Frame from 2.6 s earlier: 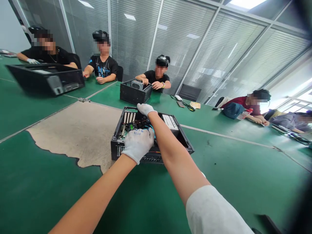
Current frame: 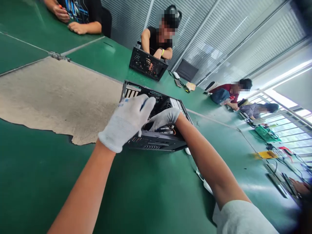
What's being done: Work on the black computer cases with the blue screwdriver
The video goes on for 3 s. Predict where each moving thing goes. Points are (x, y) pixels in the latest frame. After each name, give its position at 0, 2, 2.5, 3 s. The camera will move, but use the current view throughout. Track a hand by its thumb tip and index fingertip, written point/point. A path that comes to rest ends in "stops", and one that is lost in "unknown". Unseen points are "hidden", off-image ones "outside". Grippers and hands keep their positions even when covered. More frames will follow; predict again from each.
black computer case with white slot covers: (154, 118) (182, 141) (187, 144) (161, 133)
left hand: (143, 107)/(151, 105) (168, 127)/(155, 126) (172, 131)/(164, 127) (164, 146)/(162, 137)
right hand: (149, 130)/(146, 127) (162, 120)/(159, 115) (201, 103)/(187, 102) (192, 111)/(183, 109)

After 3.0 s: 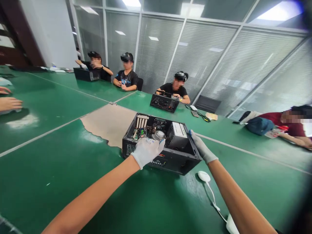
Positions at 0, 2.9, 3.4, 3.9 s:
black computer case with white slot covers: (161, 143) (75, 108) hidden hidden
black computer case with mesh vents: (164, 103) (158, 130) (154, 144) (150, 144)
right hand: (189, 131)/(185, 131) (154, 131)/(163, 127) (156, 140)/(153, 142) (150, 145)/(153, 146)

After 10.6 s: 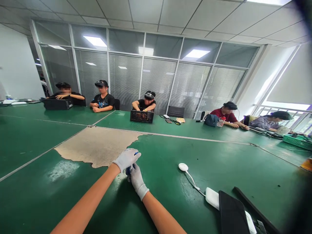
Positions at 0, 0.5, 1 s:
left hand: (140, 154)/(137, 157) (140, 163)/(137, 164) (141, 168)/(139, 169)

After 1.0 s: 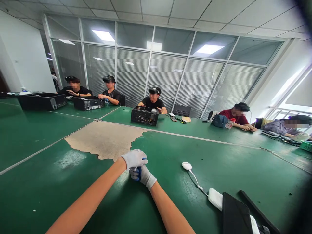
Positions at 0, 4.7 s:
black computer case with silver power supply: (145, 116) (145, 158)
left hand: (145, 163)/(142, 164) (144, 147)/(142, 145)
right hand: (135, 156)/(136, 167) (145, 154)/(145, 154)

